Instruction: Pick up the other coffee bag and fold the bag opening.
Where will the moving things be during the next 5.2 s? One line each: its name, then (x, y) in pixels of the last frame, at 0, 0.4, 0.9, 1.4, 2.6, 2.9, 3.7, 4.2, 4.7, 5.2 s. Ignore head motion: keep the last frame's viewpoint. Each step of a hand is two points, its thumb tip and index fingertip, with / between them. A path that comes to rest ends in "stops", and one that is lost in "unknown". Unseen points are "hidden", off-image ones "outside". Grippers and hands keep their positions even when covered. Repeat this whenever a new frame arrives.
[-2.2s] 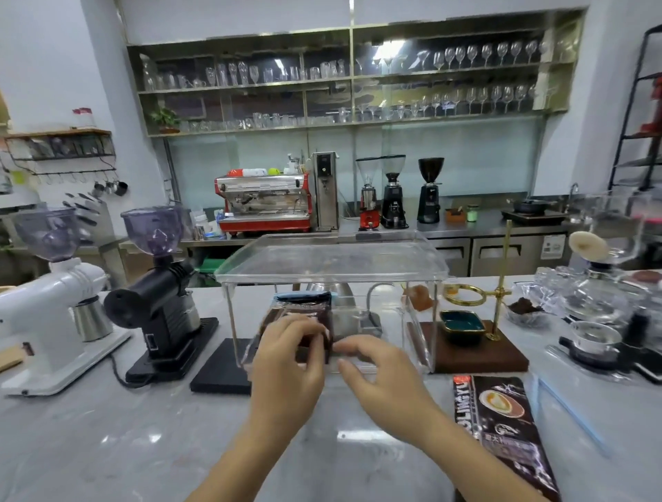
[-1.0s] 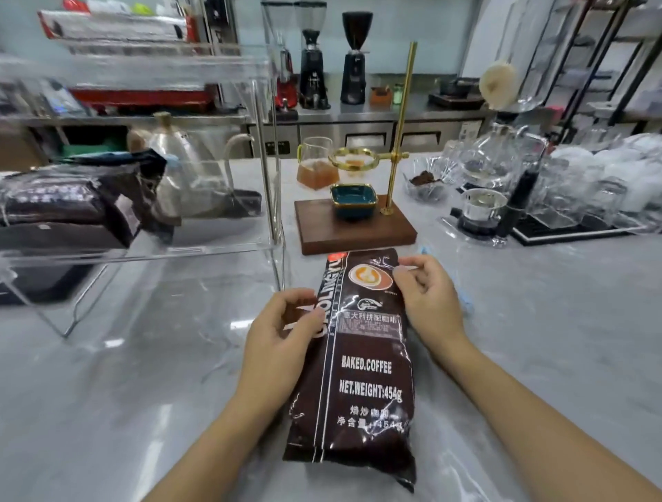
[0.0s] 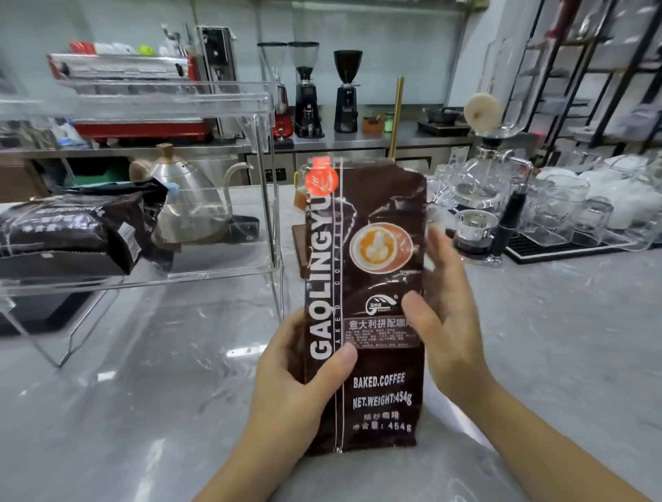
dark brown coffee bag: (364, 316) (370, 287) (365, 302) (365, 306) (403, 428) (382, 430) (373, 441) (374, 445) (370, 440) (370, 437)
left hand: (354, 356)/(336, 315) (345, 337)/(311, 280) (365, 349)/(331, 292) (364, 352)/(336, 301) (326, 324)/(334, 319) (325, 329)/(332, 321) (326, 324)/(337, 331) (312, 326)/(331, 328) (312, 349)/(328, 330) (307, 345)/(324, 341)
right hand: (403, 291)/(423, 232) (366, 325)/(379, 274) (371, 325)/(387, 275) (375, 326)/(389, 277) (417, 301)/(389, 294) (381, 315)/(365, 298) (361, 332)/(350, 335) (372, 313)/(357, 344) (368, 337)/(353, 333) (379, 339)/(358, 332)

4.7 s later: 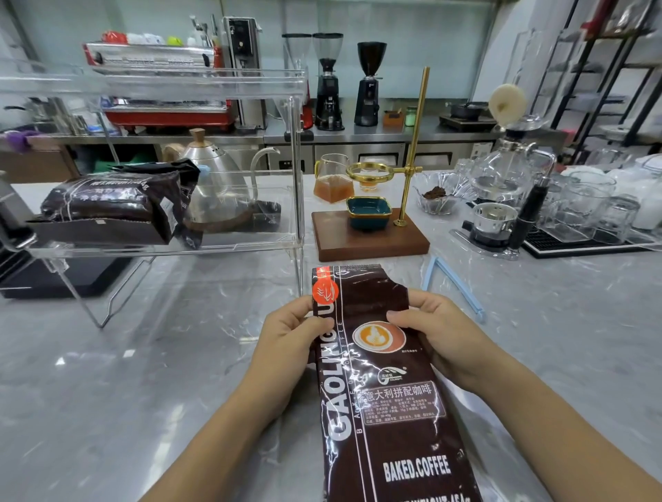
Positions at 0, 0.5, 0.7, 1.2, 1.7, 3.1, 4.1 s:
dark brown coffee bag: (385, 395) (384, 395) (386, 397) (386, 413) (386, 420) (368, 415) (381, 434)
left hand: (331, 322)/(346, 306) (325, 319)/(341, 316) (320, 316)/(343, 316) (343, 329)/(348, 320) (357, 338)/(357, 338) (322, 310)/(339, 325) (335, 314)/(356, 317)
right hand: (384, 316)/(370, 310) (393, 319)/(374, 311) (416, 300)/(388, 309) (382, 323)/(367, 316) (368, 328)/(360, 320) (390, 297)/(379, 317) (382, 319)/(370, 334)

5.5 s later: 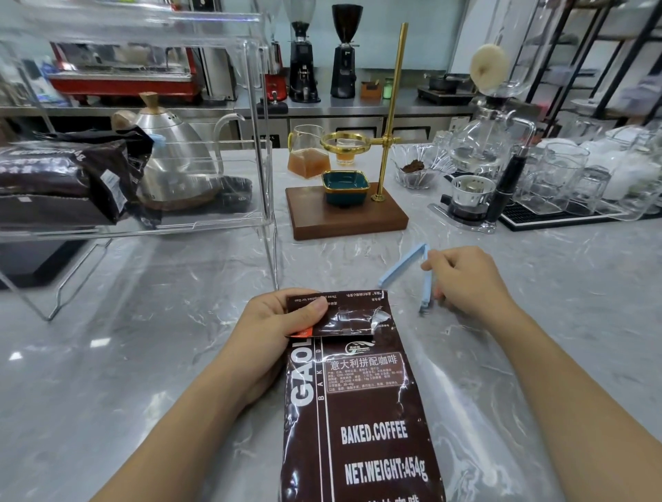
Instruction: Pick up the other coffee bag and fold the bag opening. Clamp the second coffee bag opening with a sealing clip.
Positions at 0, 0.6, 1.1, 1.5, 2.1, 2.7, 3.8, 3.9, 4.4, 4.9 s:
dark brown coffee bag: (357, 402) (355, 400) (355, 400) (357, 401) (362, 407) (364, 412) (372, 399) (373, 399) (375, 403) (380, 404)
light blue sealing clip: (417, 267) (410, 270) (408, 268) (402, 292) (386, 296) (370, 306) (373, 288) (369, 292) (361, 292) (356, 295)
left hand: (327, 308)/(335, 306) (326, 307)/(334, 306) (326, 307)/(334, 306) (327, 305)/(337, 304) (331, 314)/(345, 310) (328, 319)/(339, 299) (333, 313)/(346, 322) (335, 313)/(350, 317) (339, 313)/(354, 321) (338, 316)/(355, 321)
right hand: (433, 251)/(427, 274) (406, 287)/(407, 281) (409, 276)/(415, 276) (402, 279)/(391, 290) (392, 297)/(377, 291) (382, 306)/(369, 298) (382, 294)/(390, 279) (378, 298)/(384, 283) (369, 299)/(378, 280) (365, 298)/(384, 278)

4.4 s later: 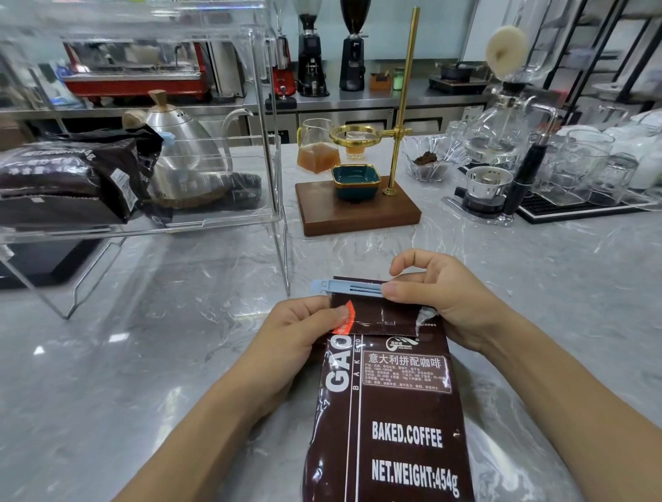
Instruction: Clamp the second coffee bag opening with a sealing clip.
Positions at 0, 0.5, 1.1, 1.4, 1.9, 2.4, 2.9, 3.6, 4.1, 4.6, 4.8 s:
dark brown coffee bag: (389, 404) (394, 405) (390, 409) (390, 411) (393, 412) (389, 412) (394, 417) (405, 424) (405, 419) (401, 422) (399, 420)
light blue sealing clip: (373, 290) (369, 293) (361, 296) (358, 296) (361, 296) (360, 295) (358, 297) (359, 300) (365, 297) (367, 303) (371, 304)
left hand: (351, 311)/(367, 319) (350, 315)/(367, 319) (345, 288)/(347, 300) (348, 291)/(338, 302) (343, 288)/(340, 303) (341, 285)/(341, 301) (339, 286)/(331, 310) (335, 282)/(318, 324) (342, 281)/(334, 317) (347, 281)/(333, 310) (349, 287)/(336, 306)
right hand: (381, 296)/(391, 277) (378, 296)/(397, 275) (372, 296)/(394, 275) (368, 300)/(391, 278) (371, 300)/(391, 280) (372, 298)/(391, 277) (370, 299)/(390, 282) (371, 301)/(391, 284) (375, 298)/(392, 280) (372, 295)/(391, 283) (387, 255)/(385, 278)

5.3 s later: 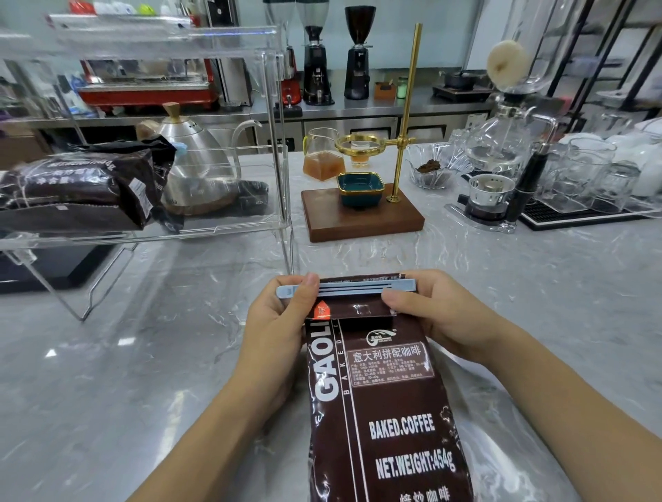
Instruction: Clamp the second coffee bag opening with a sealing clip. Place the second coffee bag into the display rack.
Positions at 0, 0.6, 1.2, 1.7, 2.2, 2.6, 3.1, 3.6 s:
dark brown coffee bag: (383, 395) (396, 355) (389, 364) (213, 365) (165, 285) (159, 243) (154, 201) (183, 177)
light blue sealing clip: (346, 288) (388, 247) (393, 232) (173, 187) (110, 157) (146, 130) (170, 118) hidden
left hand: (321, 280)/(323, 290) (389, 352)/(373, 315) (384, 362)/(366, 309) (196, 368)/(194, 319) (133, 265)/(150, 247) (178, 331)/(128, 220) (166, 267)/(141, 217) (146, 238)/(149, 199)
right hand: (382, 295)/(366, 292) (414, 255)/(407, 251) (447, 296)/(416, 296) (235, 501)/(257, 369) (171, 357)/(191, 334) (184, 288)/(188, 286) (181, 232)/(249, 211) (236, 290)/(203, 215)

